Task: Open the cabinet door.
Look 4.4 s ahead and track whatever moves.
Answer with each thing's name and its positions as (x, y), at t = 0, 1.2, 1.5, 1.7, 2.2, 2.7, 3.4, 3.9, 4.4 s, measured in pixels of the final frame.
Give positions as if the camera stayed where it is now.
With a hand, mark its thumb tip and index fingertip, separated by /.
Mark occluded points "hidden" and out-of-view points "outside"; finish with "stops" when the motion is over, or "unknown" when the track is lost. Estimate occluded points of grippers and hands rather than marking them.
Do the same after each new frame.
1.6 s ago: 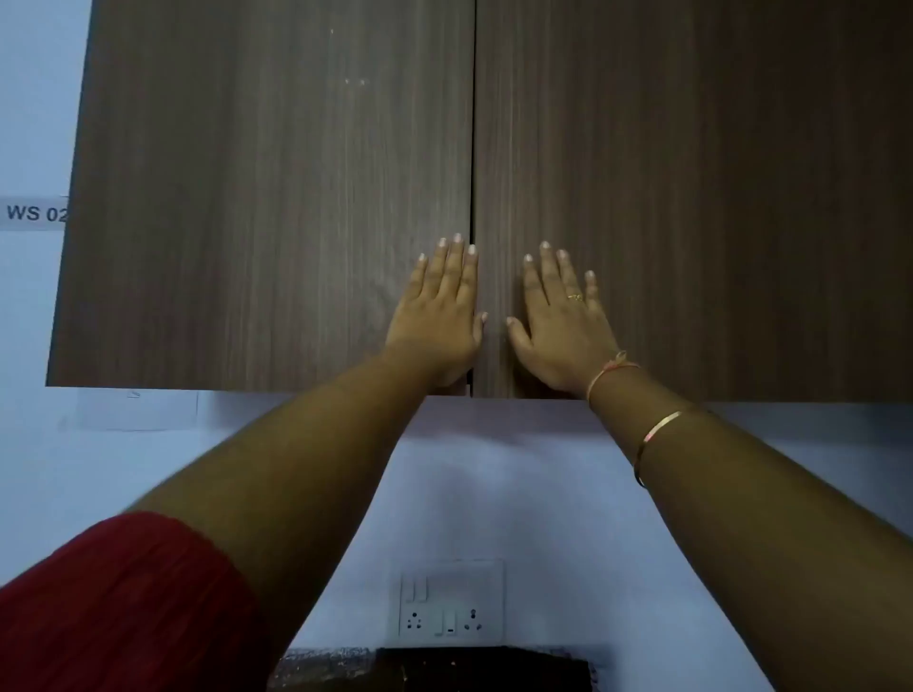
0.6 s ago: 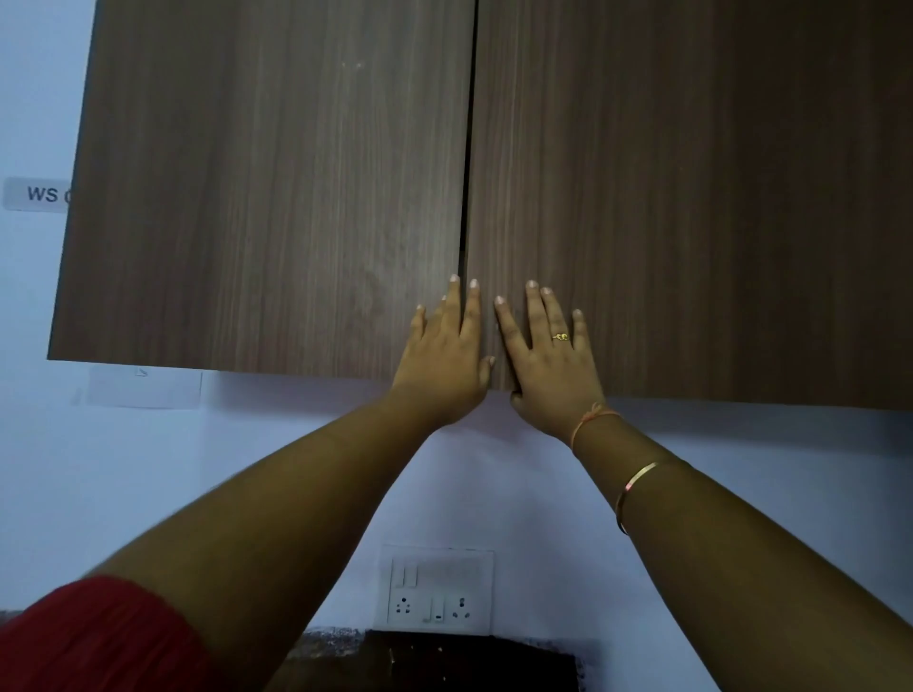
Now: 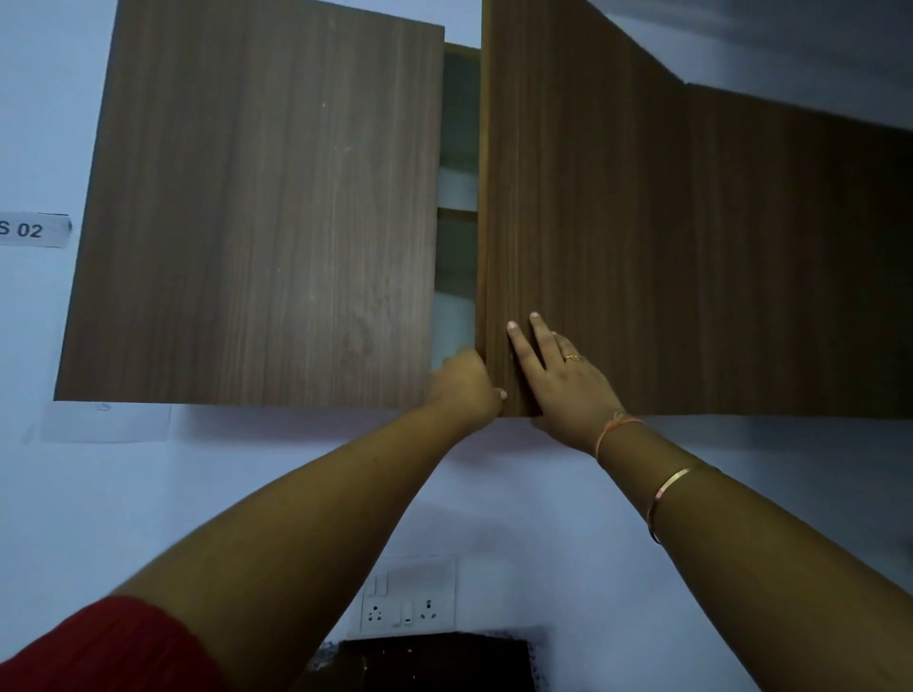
wooden cabinet door, right-hinged: (588, 221) outside outside outside outside outside (708, 228) stops
wooden cabinet door, left-hinged: (264, 204) (264, 204) (264, 204) (264, 204) (264, 204) (264, 204) (264, 204) (264, 204) (274, 230)
left hand: (504, 391)/(479, 364) outside outside outside outside outside (527, 387)/(518, 289) (388, 389)/(380, 310) (391, 413)/(378, 328)
right hand: (535, 405)/(516, 319) outside outside outside outside outside (580, 314)/(624, 273) (422, 347)/(452, 329) (408, 323)/(444, 309)

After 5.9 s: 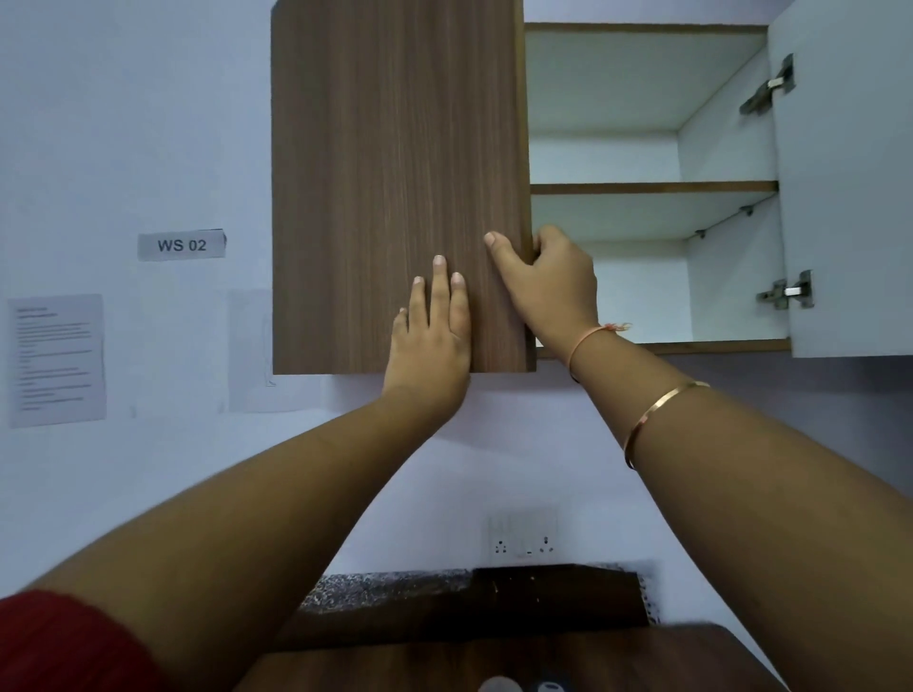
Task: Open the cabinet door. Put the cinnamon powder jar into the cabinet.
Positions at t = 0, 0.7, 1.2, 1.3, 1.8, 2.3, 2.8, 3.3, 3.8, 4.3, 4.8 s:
wooden cabinet door, left-hinged: (401, 171) (206, 101) (133, 109) (137, 110) (153, 110) (173, 300) stops
cinnamon jar with silver lid: hidden hidden hidden hidden hidden outside outside outside outside outside (475, 518)
left hand: (464, 344)/(449, 265) (191, 353)/(134, 223) outside outside outside (37, 431)/outside (286, 673)/(279, 579) outside outside (426, 689)/(434, 687) (410, 507)/(443, 514)
right hand: (493, 229)/(529, 266) (37, 163)/(128, 208) outside outside outside (129, 316)/(165, 345) (371, 550)/(385, 563) outside outside (454, 684)/(468, 667) (457, 486)/(452, 461)

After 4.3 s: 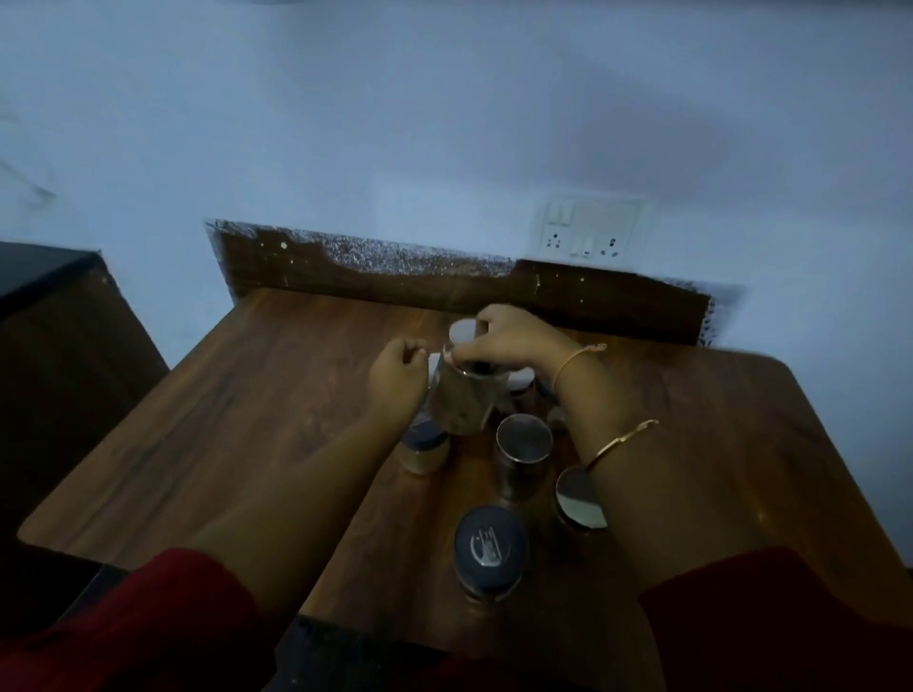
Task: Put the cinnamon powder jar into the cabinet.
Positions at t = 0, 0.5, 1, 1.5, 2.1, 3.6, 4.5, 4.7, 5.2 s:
cinnamon jar with silver lid: (465, 381) (443, 105) outside outside outside outside outside outside outside
left hand: (420, 351)/(430, 351) (388, 124)/(452, 155) outside/(435, 12) (410, 4)/outside outside outside outside outside outside
right hand: (443, 354)/(467, 343) (465, 87)/(475, 54) outside outside outside outside outside outside outside

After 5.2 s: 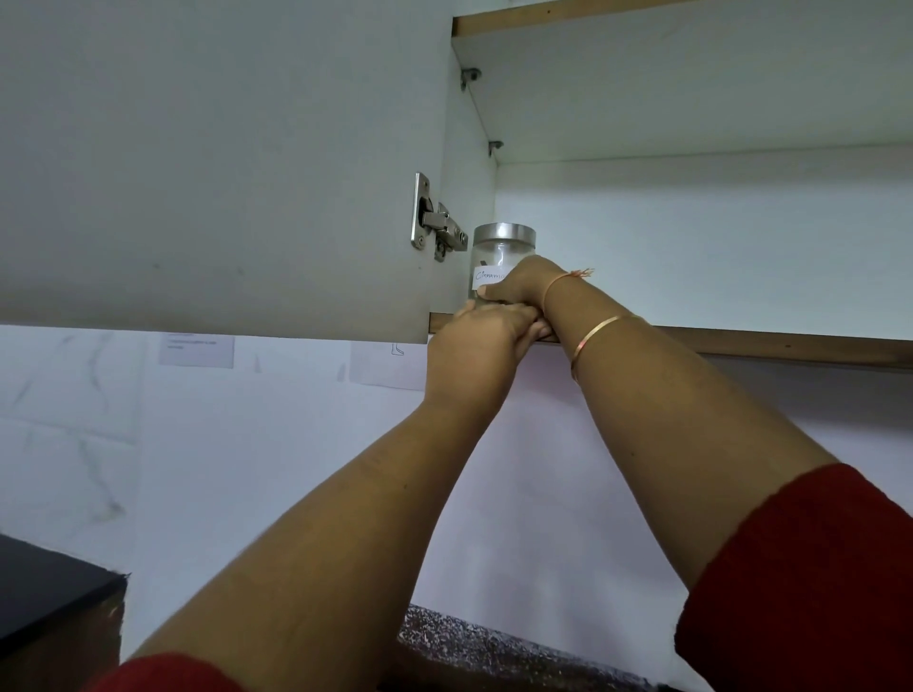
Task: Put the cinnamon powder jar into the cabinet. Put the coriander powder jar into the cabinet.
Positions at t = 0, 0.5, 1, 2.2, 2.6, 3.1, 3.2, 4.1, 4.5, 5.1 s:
coriander powder jar with grey lid: hidden hidden hidden outside outside outside outside (589, 650) (601, 667) (598, 671)
left hand: (537, 314)/(533, 322) (539, 318)/(533, 318) (558, 365)/(525, 303) outside outside outside outside outside/(516, 650) outside/(504, 675) outside
right hand: (475, 286)/(499, 289) (510, 285)/(520, 310) (608, 313)/(598, 325) outside outside outside outside (703, 653)/(657, 602) (701, 666)/(590, 612) outside/(545, 640)

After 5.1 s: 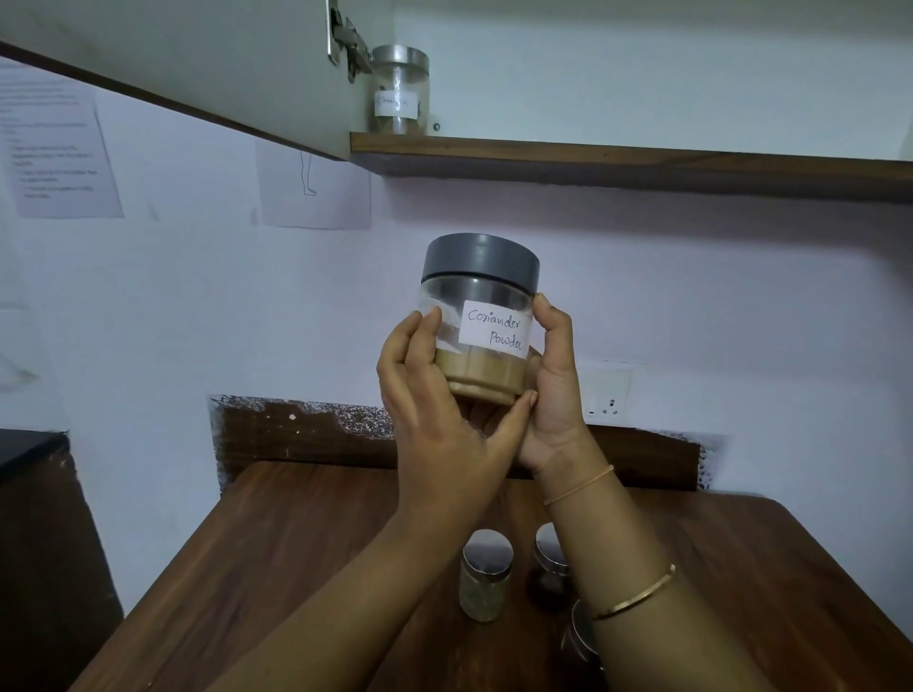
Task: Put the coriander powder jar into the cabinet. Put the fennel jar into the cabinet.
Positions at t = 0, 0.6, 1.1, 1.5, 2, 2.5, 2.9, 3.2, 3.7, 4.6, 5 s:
coriander powder jar with grey lid: (478, 317) (496, 323) (540, 292) (557, 191) (588, 62) (527, 82) (490, 100) (476, 108) (475, 106) (482, 102) (482, 102)
left hand: (525, 396)/(427, 312) (493, 371)/(458, 305) (527, 346)/(510, 296) (574, 231)/(491, 188) (516, 116)/(506, 80) (467, 184)/(463, 153) (461, 178)/(458, 152) (457, 177)/(461, 150) (440, 186)/(456, 153) (451, 465)/(439, 424) (455, 547)/(431, 508)
right hand: (529, 298)/(451, 308) (535, 297)/(494, 291) (569, 267)/(544, 254) (563, 202)/(565, 177) (575, 62)/(596, 46) (511, 77)/(541, 67) (469, 107)/(483, 102) (457, 112)/(471, 118) (475, 143)/(503, 120) (506, 391)/(516, 359) (473, 530)/(486, 496)

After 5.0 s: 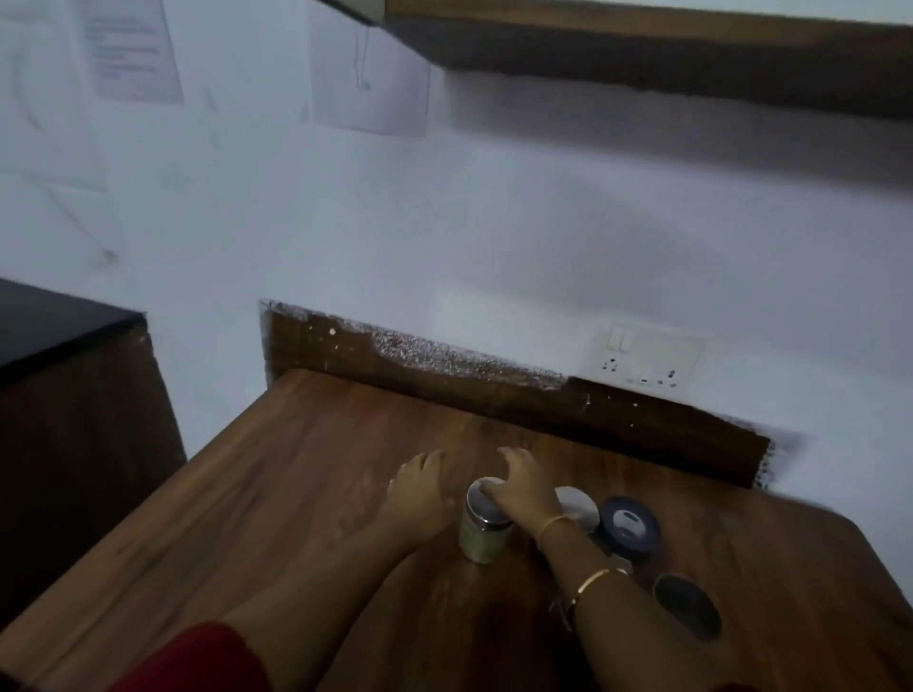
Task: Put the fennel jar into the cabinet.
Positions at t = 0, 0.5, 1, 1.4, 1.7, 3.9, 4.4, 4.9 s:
fennel jar with silver lid: (485, 521) (485, 516) (492, 432) (533, 272) (598, 145) outside outside outside
left hand: (452, 490)/(438, 446) (418, 480)/(400, 440) (426, 424)/(419, 403) (467, 285)/(515, 322) (535, 215)/(565, 236) (820, 153)/outside (779, 134)/(737, 13) outside
right hand: (477, 477)/(500, 446) (465, 515)/(488, 481) (473, 423)/(492, 386) (534, 270)/(535, 231) (614, 162)/(624, 125) unknown

